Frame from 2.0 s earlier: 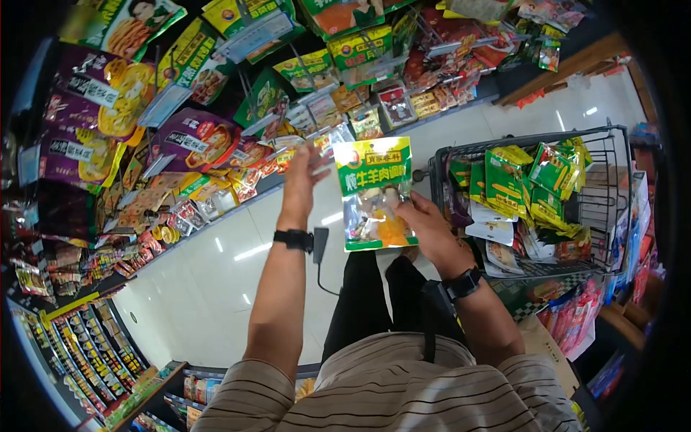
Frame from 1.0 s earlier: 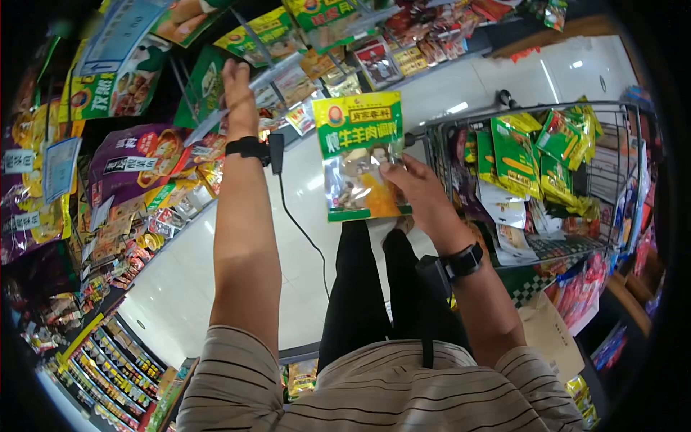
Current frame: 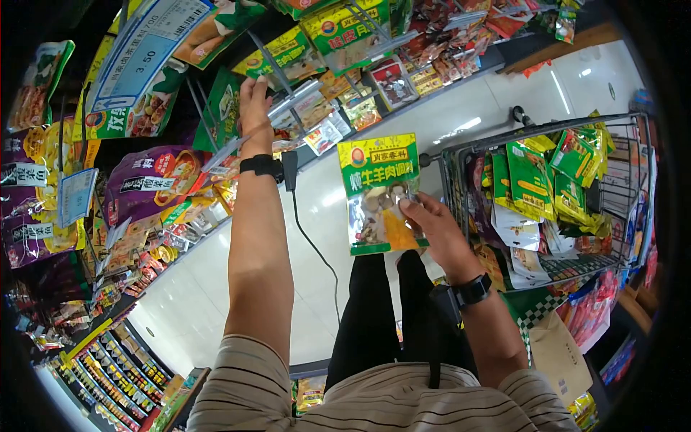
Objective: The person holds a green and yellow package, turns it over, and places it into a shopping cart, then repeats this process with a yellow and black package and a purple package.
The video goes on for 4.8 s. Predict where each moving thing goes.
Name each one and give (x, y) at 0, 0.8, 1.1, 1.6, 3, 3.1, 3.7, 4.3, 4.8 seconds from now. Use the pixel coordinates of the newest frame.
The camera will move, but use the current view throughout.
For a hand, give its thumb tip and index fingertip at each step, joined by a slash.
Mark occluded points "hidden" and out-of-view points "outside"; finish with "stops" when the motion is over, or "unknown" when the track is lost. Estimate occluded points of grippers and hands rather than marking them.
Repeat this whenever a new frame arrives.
green and yellow spice packet: (382, 193) (384, 191) (379, 194) (374, 196) (359, 180) (359, 181) (356, 184) (351, 180) (344, 176)
green and yellow spice packet: (281, 63) (290, 79) (294, 88) (293, 93) (292, 92) (292, 92) (291, 90) (285, 78) (279, 73)
left hand: (258, 77)/(258, 77) (262, 89)/(270, 98) (263, 97)/(270, 109) (263, 100)/(272, 106) (261, 101)/(269, 103) (260, 101)/(271, 105) (259, 98)/(270, 100) (255, 89)/(264, 90) (253, 89)/(262, 90)
right hand: (406, 201)/(397, 203) (407, 199)/(397, 199) (403, 200)/(395, 204) (400, 197)/(391, 205) (389, 190)/(378, 185) (388, 189)/(377, 185) (382, 194)/(372, 188) (378, 189)/(368, 185) (374, 187)/(363, 183)

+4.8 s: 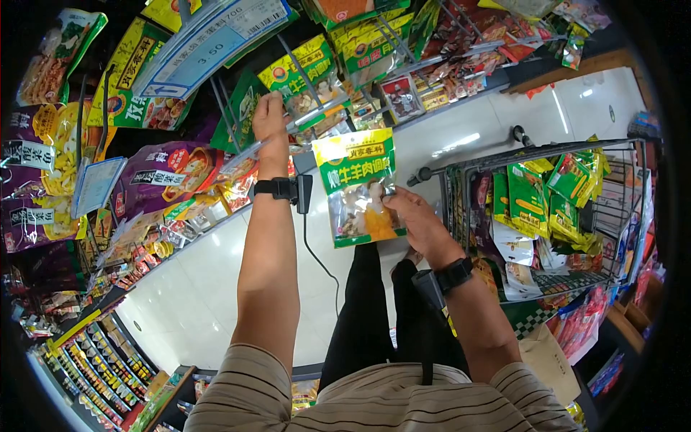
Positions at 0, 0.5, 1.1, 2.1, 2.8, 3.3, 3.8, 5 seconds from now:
green and yellow spice packet: (360, 187) (362, 185) (351, 184) (322, 126) (320, 117) (318, 118) (309, 95) hidden
green and yellow spice packet: (306, 81) (300, 62) (300, 62) (300, 62) (300, 62) (300, 62) (300, 62) hidden
left hand: (276, 93)/(283, 95) (283, 120)/(287, 116) (327, 183)/(333, 175) (304, 137)/(306, 127) (303, 125)/(304, 116) (301, 124)/(303, 115) (295, 105)/(298, 100) (460, 233)/(441, 212)
right hand: (387, 199)/(376, 194) (389, 195)/(379, 191) (378, 194)/(367, 191) (363, 116)/(352, 107) (365, 125)/(353, 115) (353, 116)/(342, 99) (347, 106)/(337, 94) (485, 300)/(473, 294)

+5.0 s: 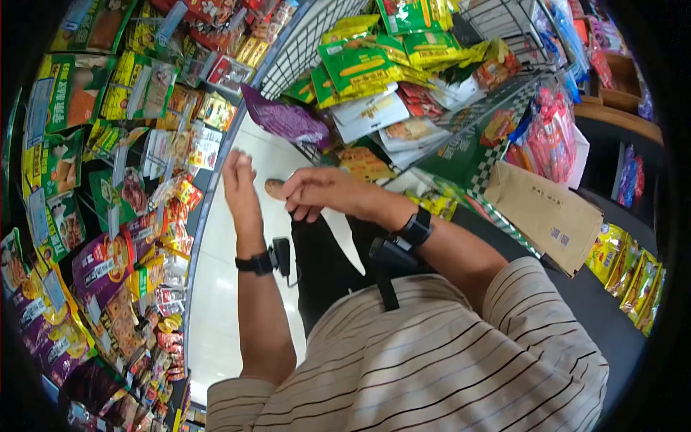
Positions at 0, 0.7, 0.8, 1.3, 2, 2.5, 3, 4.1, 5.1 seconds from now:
gold and black hotpot base packet: hidden hidden hidden (359, 135) (347, 125) (339, 145) (339, 134) (402, 188) (381, 253)
left hand: (242, 158)/(236, 151) (296, 176)/(285, 168) (299, 183)/(290, 174) (313, 170)/(311, 166) (315, 171)/(314, 169) (301, 185)/(302, 183) (301, 190)/(304, 189) (316, 207)/(315, 187) (334, 261)/(331, 232)
right hand: (296, 196)/(287, 197) (385, 138)/(373, 134) (383, 129)/(373, 127) (384, 95)/(371, 99) (356, 117)/(340, 101) (345, 135)/(332, 128) (347, 126)/(345, 120) (436, 114)/(410, 113) (415, 167)/(393, 183)

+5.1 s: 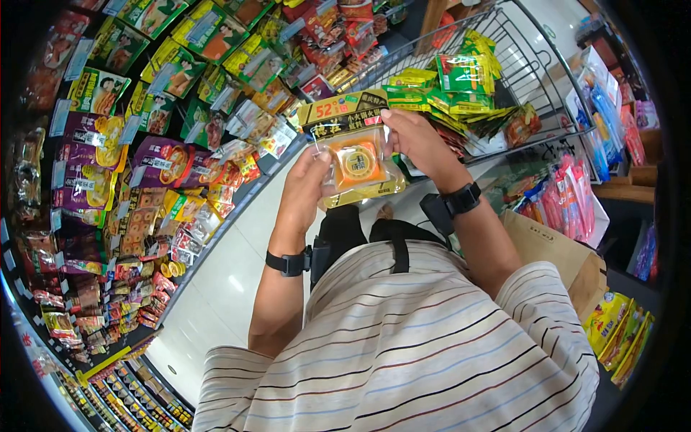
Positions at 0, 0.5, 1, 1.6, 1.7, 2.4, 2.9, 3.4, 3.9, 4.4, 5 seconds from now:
gold and black hotpot base packet: (353, 151) (325, 140) (197, 190) (147, 245) (145, 249) (116, 272) (98, 264) (91, 233) (65, 226) (49, 226) (40, 229)
left hand: (327, 154)/(333, 147) (295, 145)/(311, 134) (186, 196)/(198, 178) (150, 244)/(158, 230) (149, 249)/(158, 233) (120, 281)/(125, 271) (102, 275)/(106, 263) (93, 252)/(98, 242) (70, 238)/(78, 233) (53, 234)/(58, 231) (46, 233)/(50, 228)
right hand: (386, 113)/(376, 126) (370, 94)/(363, 110) (205, 128)/(208, 142) (139, 197)/(148, 200) (136, 205)/(145, 205) (107, 227)/(113, 225) (83, 231)/(96, 232) (80, 196)/(95, 201) (54, 186)/(68, 193) (40, 194)/(49, 197) (30, 203)/(39, 207)

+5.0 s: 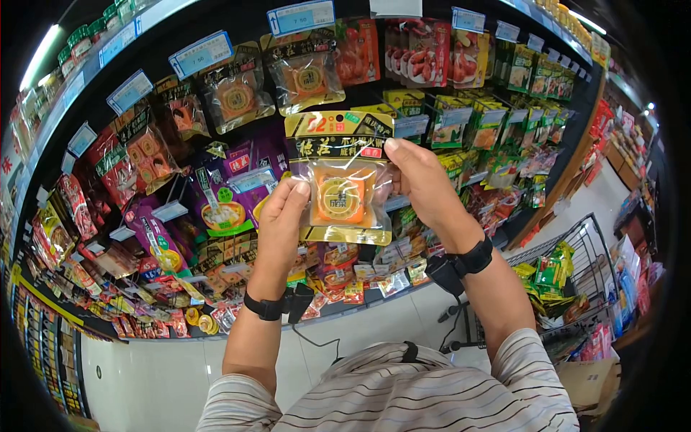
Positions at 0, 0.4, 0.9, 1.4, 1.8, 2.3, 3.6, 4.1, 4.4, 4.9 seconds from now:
gold and black hotpot base packet: (342, 177) (330, 176) (261, 168) (258, 164) (259, 171) (256, 188) (271, 134) (280, 119) (294, 105) (309, 75)
left hand: (303, 184)/(314, 188) (292, 177)/(306, 179) (289, 183)/(297, 191) (286, 178)/(291, 182) (298, 187)/(295, 197) (290, 205)/(296, 216) (250, 145)/(268, 145) (248, 131)/(264, 120) (258, 114)/(269, 105) (280, 79)/(288, 74)
right hand: (390, 144)/(380, 162) (383, 138)/(368, 161) (355, 153)/(340, 173) (349, 139)/(339, 158) (319, 150)/(315, 159) (305, 167)/(311, 177) (344, 55)/(331, 52) (339, 2)/(317, 9) outside outside

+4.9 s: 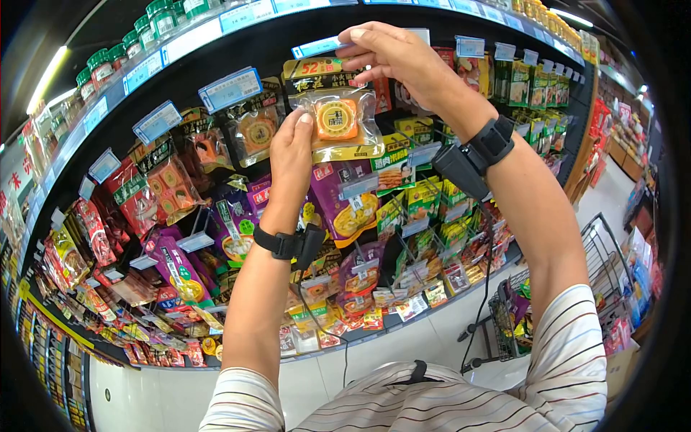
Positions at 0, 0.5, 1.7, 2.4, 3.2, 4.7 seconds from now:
gold and black hotpot base packet: (333, 110) (329, 113) (314, 111) (314, 111) (314, 111) hidden
purple seasoning pouch: hidden hidden (534, 301) (520, 299) (560, 276) (556, 285)
blue price tag holder: (321, 46) (324, 54) hidden (340, 55) (340, 55) hidden
left hand: (308, 116)/(313, 110) (303, 118)/(309, 118) (397, 297)/(398, 293) (443, 351)/(438, 347) (486, 330)/(480, 325) (508, 304)/(505, 293)
right hand: (356, 34)/(341, 39) (356, 48)/(341, 54) (500, 316)/(496, 318) (517, 306)/(519, 303) (572, 252)/(571, 257) (560, 268)/(543, 272)

